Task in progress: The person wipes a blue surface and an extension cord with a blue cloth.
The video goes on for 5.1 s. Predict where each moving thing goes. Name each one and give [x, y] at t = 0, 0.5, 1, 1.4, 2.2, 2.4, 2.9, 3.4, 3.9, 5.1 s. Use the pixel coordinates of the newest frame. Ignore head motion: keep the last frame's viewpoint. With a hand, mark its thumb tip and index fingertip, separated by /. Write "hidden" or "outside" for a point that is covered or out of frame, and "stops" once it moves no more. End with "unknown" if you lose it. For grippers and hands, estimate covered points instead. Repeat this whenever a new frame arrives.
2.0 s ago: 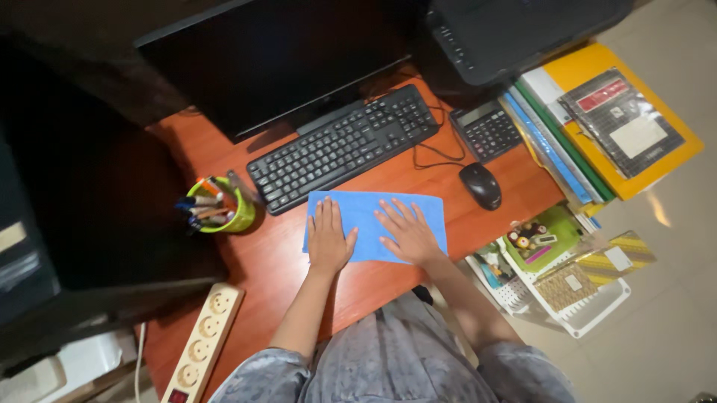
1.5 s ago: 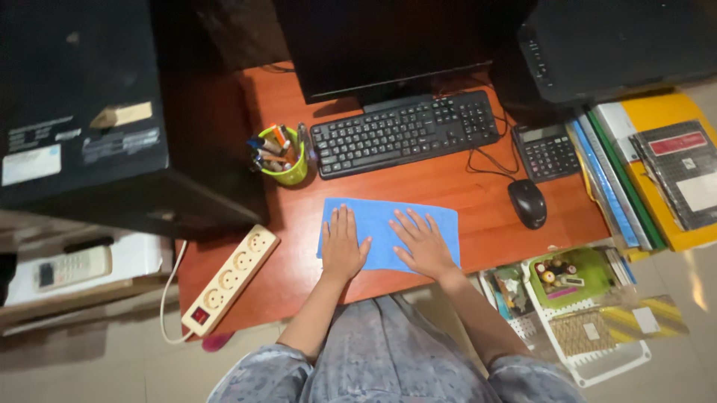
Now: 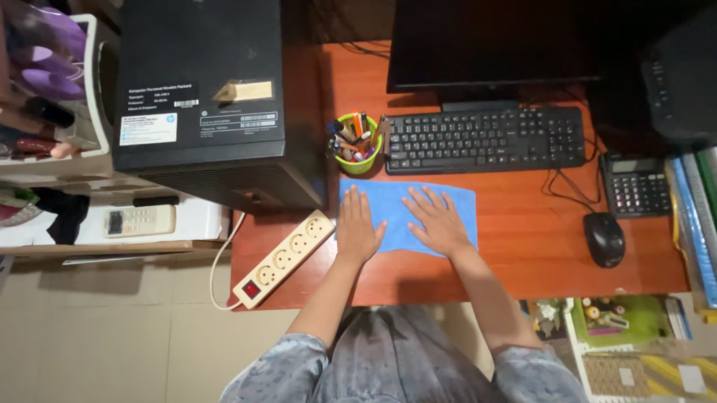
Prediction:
blue cloth: [406, 217] [405, 217] [404, 253] [400, 269] [406, 259] [411, 253] [436, 207] [473, 209] [492, 249] [495, 216]
left hand: [385, 222]/[361, 193] [387, 230]/[367, 198] [386, 269]/[366, 233] [381, 287]/[359, 250] [388, 274]/[373, 231] [394, 267]/[379, 224] [419, 223]/[396, 188] [455, 224]/[432, 190] [474, 265]/[452, 228] [477, 230]/[454, 194]
right hand: [410, 226]/[405, 200] [408, 229]/[404, 201] [409, 266]/[404, 236] [402, 283]/[400, 253] [397, 262]/[401, 232] [400, 254]/[404, 226] [431, 211]/[431, 184] [474, 212]/[474, 186] [493, 255]/[494, 226] [497, 220]/[496, 192]

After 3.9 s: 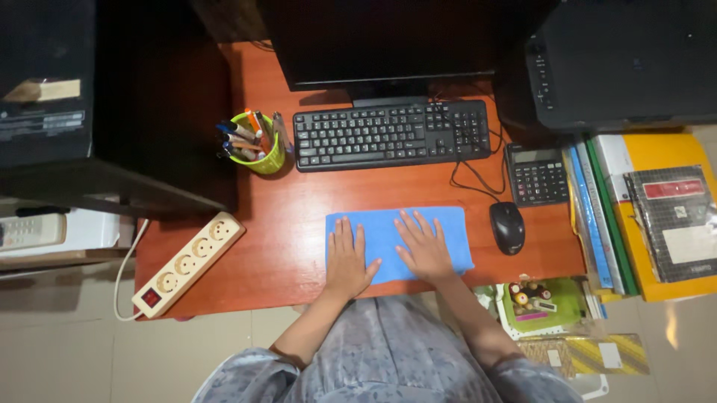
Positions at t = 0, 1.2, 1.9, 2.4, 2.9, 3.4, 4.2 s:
blue cloth: [397, 244] [399, 212] [402, 209] [397, 236] [385, 256] [388, 272] outside
left hand: [380, 261]/[357, 225] [384, 226]/[360, 192] [386, 222]/[362, 189] [378, 253]/[358, 217] [360, 266]/[350, 233] [365, 260]/[365, 251] outside/[538, 392]
right hand: [399, 250]/[398, 222] [401, 216]/[398, 188] [403, 213]/[401, 186] [397, 243]/[398, 215] [383, 266]/[391, 243] [385, 280]/[386, 272] outside/[529, 397]

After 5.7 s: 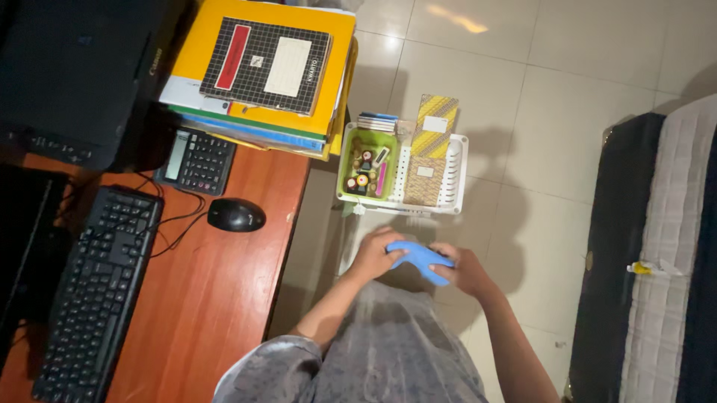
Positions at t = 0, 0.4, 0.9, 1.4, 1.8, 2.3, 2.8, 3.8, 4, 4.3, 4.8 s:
blue cloth: [421, 260] [448, 199] [433, 145] [428, 165] [444, 169] [445, 156] [451, 146] [420, 145] stops
green tray of stamps: [370, 166] [370, 166] [370, 166] [370, 166] [370, 166] [394, 172] [401, 176] [363, 227] [358, 223] stops
stack of notepads and booklets: [378, 123] [378, 123] [378, 123] [378, 123] [378, 123] [378, 123] [378, 123] [378, 123] [378, 123] [388, 156] [390, 150]
white plastic trolley: [403, 171] [403, 171] [403, 171] [406, 165] [415, 176] [419, 183] stops
left hand: [406, 251]/[403, 240] [396, 229]/[389, 216] [375, 195]/[364, 189] [372, 198]/[353, 181] [375, 207]/[355, 184] [362, 190]/[361, 182] [365, 203]/[364, 198] [336, 264]/[334, 258] [331, 261]/[331, 256] stops
right hand: [433, 269]/[434, 250] [458, 226]/[457, 223] [429, 173]/[427, 164] [430, 204]/[422, 188] [437, 207]/[437, 198] [441, 197]/[440, 191] [451, 188]/[451, 169] [395, 201]/[404, 192] [390, 196]/[405, 189] [391, 198]/[399, 195] [403, 193]/[407, 189]

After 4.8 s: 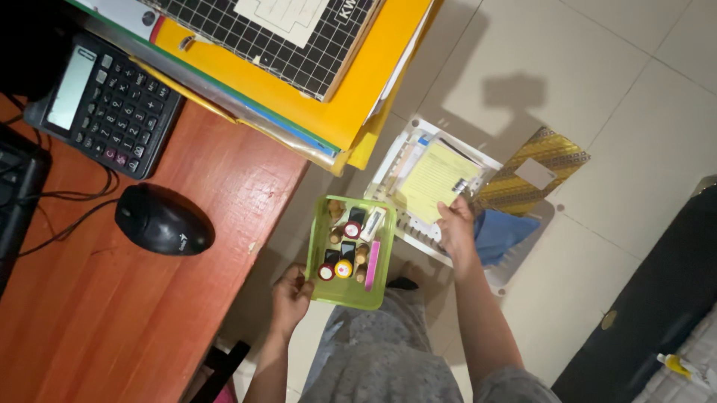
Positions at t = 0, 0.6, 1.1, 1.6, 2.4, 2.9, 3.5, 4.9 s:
green tray of stamps: [351, 252] [346, 247] [349, 242] [401, 215] [435, 186] [442, 175] [442, 175] [417, 192]
stack of notepads and booklets: [437, 181] [417, 172] [441, 196] [534, 217] [527, 223] [515, 304] [500, 355] [504, 128]
left hand: [310, 281]/[311, 275] [308, 279]/[309, 274] [310, 274]/[311, 268] [351, 237]/[348, 230] [397, 200]/[387, 184] [425, 219]/[433, 205] [424, 242]/[437, 225] [377, 184]/[382, 170]
right hand: [438, 202]/[445, 198] [415, 183]/[425, 178] [444, 220]/[448, 204] [526, 232]/[522, 209] [499, 228]/[504, 208] [491, 244]/[487, 219] [477, 266]/[477, 239] [492, 158]/[515, 135]

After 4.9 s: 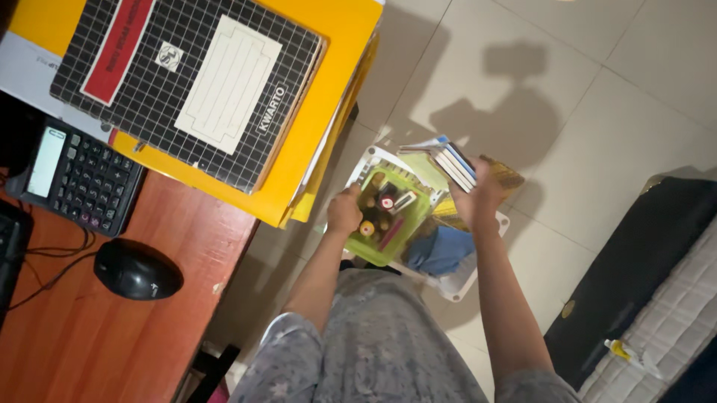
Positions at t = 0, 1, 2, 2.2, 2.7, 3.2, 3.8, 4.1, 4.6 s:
blue cloth: [440, 251] [440, 251] [453, 229] [456, 232] [456, 224] [492, 259] [454, 260] [491, 220] [453, 250]
stack of notepads and booklets: [446, 166] [402, 161] [419, 180] stops
white plastic trolley: [423, 224] [423, 224] [426, 221] [428, 222] [427, 222] [429, 226] [438, 232] stops
left hand: [352, 205]/[356, 192] [354, 195]/[351, 188] [360, 244]/[336, 220] [361, 245]/[336, 220] [362, 244]/[338, 219] [363, 254]/[339, 228] [355, 300]/[352, 302] [372, 300]/[365, 279] [396, 287]/[394, 256]
right hand: [451, 180]/[468, 160] [408, 171]/[424, 147] [433, 229]/[472, 206] [442, 227]/[482, 211] [450, 218]/[474, 204] [484, 253]/[507, 244] [458, 260]/[467, 246] [489, 226]/[504, 208] [450, 260]/[451, 257]

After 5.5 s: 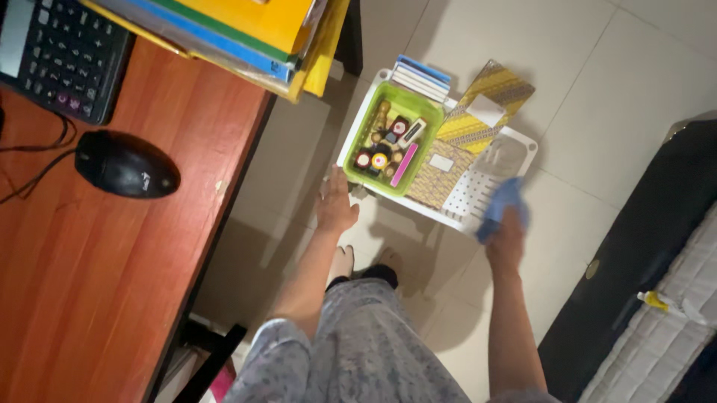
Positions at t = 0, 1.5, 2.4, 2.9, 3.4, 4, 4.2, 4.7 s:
blue cloth: [503, 208] [131, 273] [110, 323] [137, 267] [137, 227] [158, 293] [157, 313] [133, 262]
left hand: [356, 206]/[338, 168] [150, 310]/[145, 296] [68, 348]/[65, 338] [107, 334]/[76, 313] [125, 335]/[91, 315] [134, 331]/[97, 312] [131, 332]/[98, 310] [123, 346]/[88, 327]
right hand: [497, 227]/[513, 204] [163, 271]/[142, 240] [133, 347]/[101, 335] [134, 288]/[103, 255] [142, 248]/[100, 215] [178, 331]/[139, 316] [143, 284]/[154, 274] [144, 282]/[103, 266]

